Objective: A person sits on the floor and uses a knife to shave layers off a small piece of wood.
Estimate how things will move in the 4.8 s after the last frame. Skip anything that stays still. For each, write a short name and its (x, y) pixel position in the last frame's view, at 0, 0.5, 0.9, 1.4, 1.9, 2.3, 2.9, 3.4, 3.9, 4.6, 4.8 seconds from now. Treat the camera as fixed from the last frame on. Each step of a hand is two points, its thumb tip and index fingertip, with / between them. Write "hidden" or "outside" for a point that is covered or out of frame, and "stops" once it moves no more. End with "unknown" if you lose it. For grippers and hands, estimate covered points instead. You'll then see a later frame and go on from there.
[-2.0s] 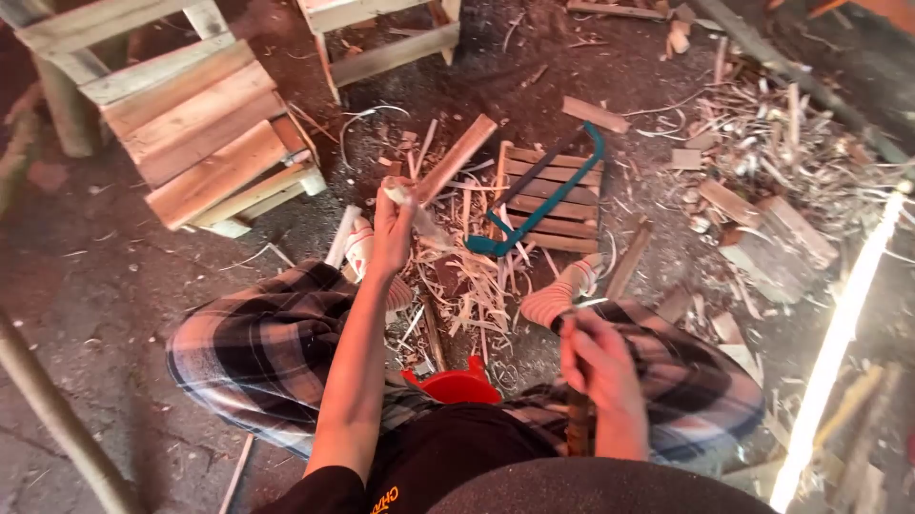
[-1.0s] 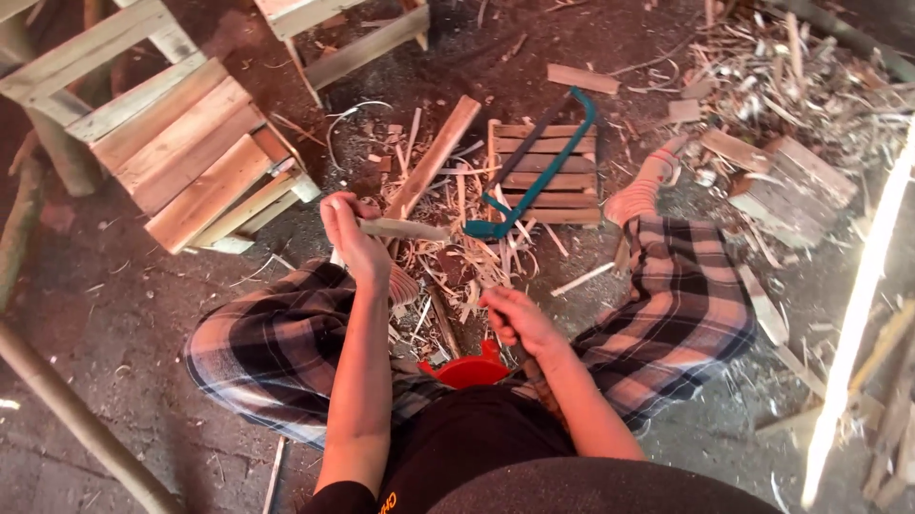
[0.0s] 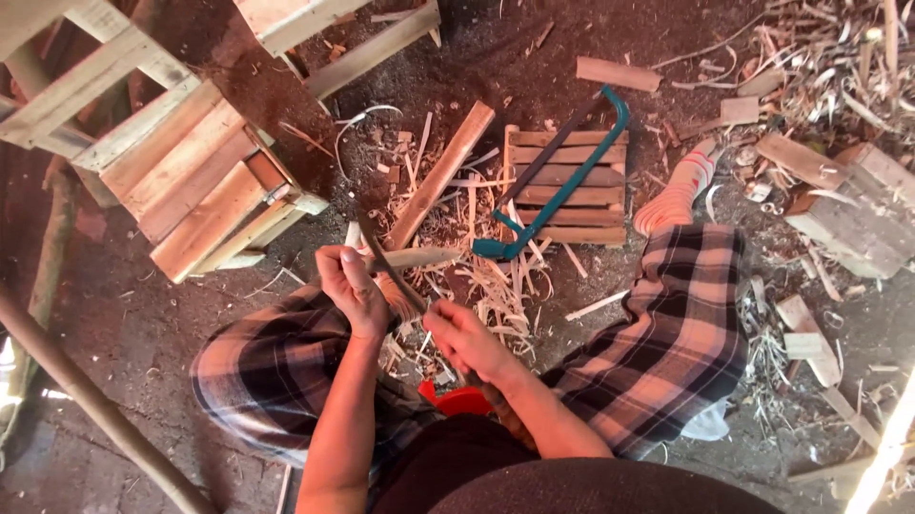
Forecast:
small pale wooden stick: (412, 257) (402, 260) (401, 259) (384, 263) (403, 263) stops
long curved knife with wooden handle: (422, 308) (421, 303) (424, 303) (434, 301) (426, 301) (426, 309) (433, 301) (424, 305) (429, 294) (448, 290) (435, 301)
left hand: (343, 249)/(356, 262) (345, 252)/(362, 262) (346, 252)/(362, 262) (349, 255)/(365, 262) (351, 253)/(368, 266) (350, 255)/(370, 265) (359, 251)/(373, 268) (358, 253)/(368, 269) (355, 256)/(366, 269) (361, 256)/(372, 271) (364, 253)/(374, 269)
right hand: (427, 315)/(428, 329) (427, 311)/(425, 321) (427, 313)/(423, 319) (445, 292)/(432, 316) (434, 308)/(431, 318) (434, 320)/(432, 330) (440, 305)/(432, 319) (432, 313)/(429, 323) (437, 303)/(431, 312) (452, 292)/(449, 302) (438, 307)/(434, 316)

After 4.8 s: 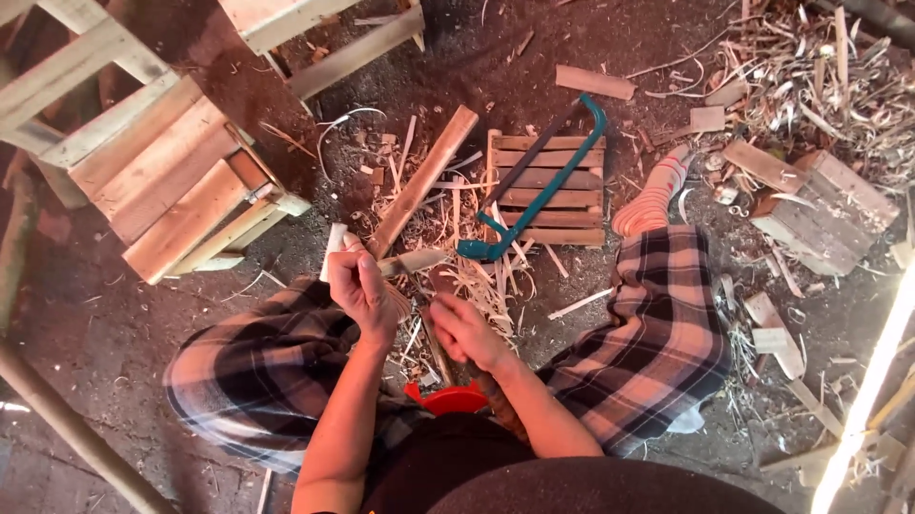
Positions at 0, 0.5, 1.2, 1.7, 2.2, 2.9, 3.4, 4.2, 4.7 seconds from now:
long curved knife with wooden handle: (429, 298) (460, 294) (425, 304) (424, 300) (428, 298) (438, 294) (452, 287) (439, 293) (427, 307)
left hand: (364, 248)/(372, 264) (367, 240)/(372, 245) (377, 259)/(365, 252) (377, 257)/(359, 251) (385, 264)/(372, 257) (393, 275)/(382, 266) (390, 272)/(381, 264) (362, 273)/(361, 261) (366, 275)/(363, 263)
right hand: (433, 304)/(428, 314) (463, 291)/(455, 294) (433, 314)/(426, 334) (431, 304)/(430, 332) (435, 306)/(427, 302) (438, 307)/(437, 303) (447, 294)/(446, 301) (443, 295)/(435, 311) (434, 308)/(429, 330)

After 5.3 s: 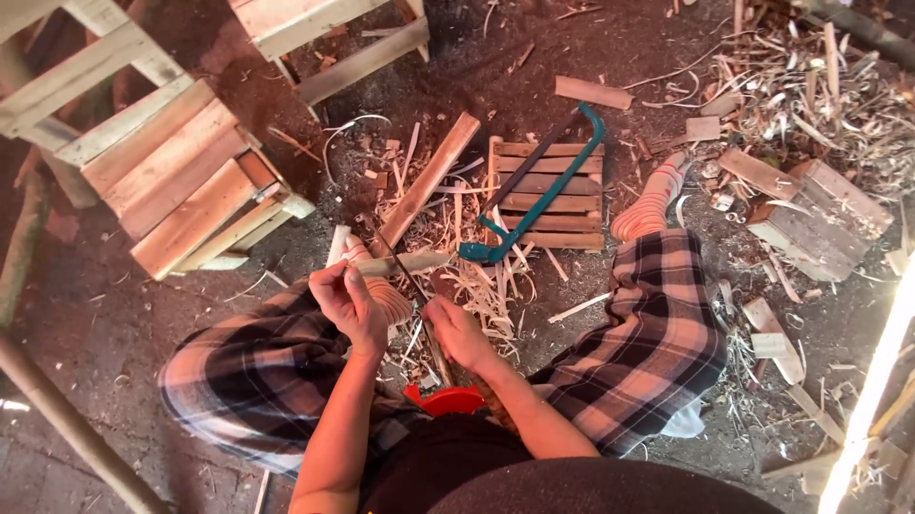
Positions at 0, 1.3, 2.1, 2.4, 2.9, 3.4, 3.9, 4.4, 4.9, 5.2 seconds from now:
long curved knife with wooden handle: (426, 300) (430, 299) (418, 306) (420, 302) (428, 300) (424, 303) (437, 300) (453, 297) (415, 306) (418, 304)
left hand: (353, 272)/(347, 266) (353, 275)/(353, 264) (335, 274)/(338, 258) (337, 273)/(340, 257) (344, 274)/(349, 255) (344, 273)/(348, 256) (338, 275)/(340, 257) (323, 272)/(331, 251) (339, 270)/(338, 253) (343, 274)/(342, 254)
right hand: (433, 304)/(423, 320) (434, 302)/(428, 315) (426, 315)/(420, 328) (428, 311)/(424, 323) (437, 300)/(431, 315) (433, 306)/(425, 328) (442, 300)/(438, 314) (455, 297)/(452, 313) (424, 314)/(418, 329) (424, 311)/(418, 325)

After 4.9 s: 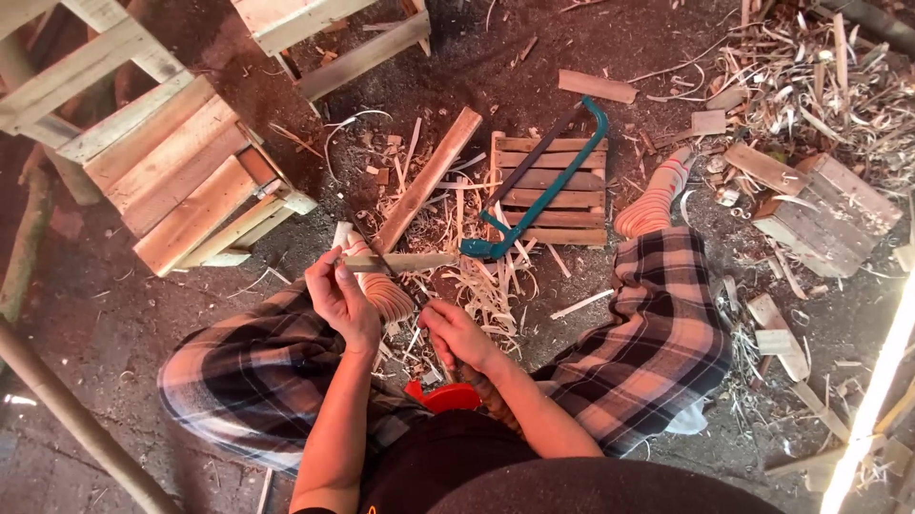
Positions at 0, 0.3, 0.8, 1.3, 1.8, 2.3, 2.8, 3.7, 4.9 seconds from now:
long curved knife with wooden handle: (417, 303) (421, 301) (419, 307) (424, 298) (416, 302) (433, 291) (433, 292) (445, 300) (418, 305)
right hand: (427, 311)/(421, 326) (427, 308)/(420, 321) (425, 316)/(416, 333) (422, 305)/(427, 323) (419, 315)/(421, 314) (431, 298)/(435, 310) (429, 304)/(429, 306) (451, 295)/(445, 308) (422, 313)/(420, 325)

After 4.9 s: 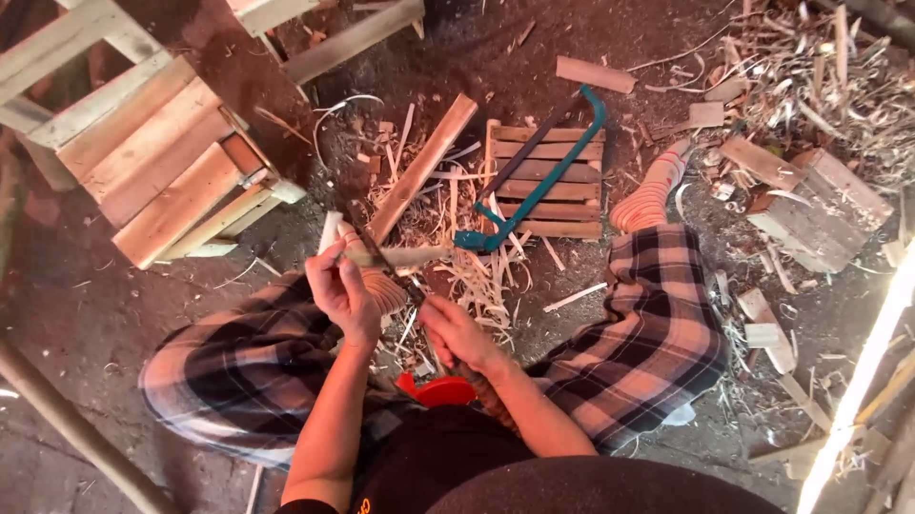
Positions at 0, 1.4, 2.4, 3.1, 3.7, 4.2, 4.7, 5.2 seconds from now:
small pale wooden stick: (397, 257) (369, 262) (397, 272) (414, 260) (407, 262) stops
long curved knife with wooden handle: (417, 297) (429, 290) (452, 303) (451, 301) (425, 307) (427, 302) (418, 309) (415, 310)
left hand: (345, 259)/(343, 241) (333, 255)/(330, 244) (323, 259)/(351, 283) (349, 250)/(353, 270) (335, 257)/(342, 278) (341, 252)/(340, 278) stops
right hand: (422, 306)/(419, 318) (433, 279)/(430, 299) (458, 300)/(453, 318) (453, 306)/(446, 320) (433, 313)/(423, 320) (436, 308)/(429, 321) (428, 316)/(415, 324) (424, 318)/(415, 330)

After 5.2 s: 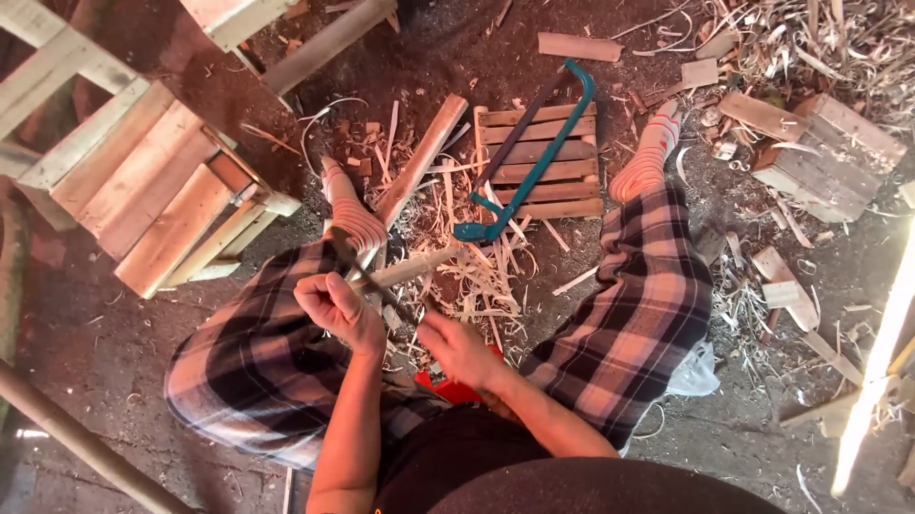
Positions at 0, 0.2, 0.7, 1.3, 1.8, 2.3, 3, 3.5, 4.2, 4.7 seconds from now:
long curved knife with wooden handle: (412, 320) (418, 314) (413, 321) (423, 311) (433, 306) (417, 310) (420, 305) (428, 304) (450, 306) (419, 321)
left hand: (329, 271)/(333, 293) (326, 271)/(331, 293) (320, 268)/(326, 290) (317, 265)/(323, 287) (334, 266)/(335, 290) (320, 266)/(326, 290) (321, 268)/(324, 289) (318, 267)/(320, 285) (355, 275)/(356, 289) (333, 273)/(339, 282)
right hand: (421, 327)/(414, 339) (425, 318)/(423, 335) (423, 326)/(417, 332) (427, 322)/(426, 323) (432, 316)/(430, 321) (424, 316)/(425, 336) (426, 314)/(427, 328) (429, 314)/(428, 317) (449, 301)/(442, 311) (428, 325)/(426, 338)

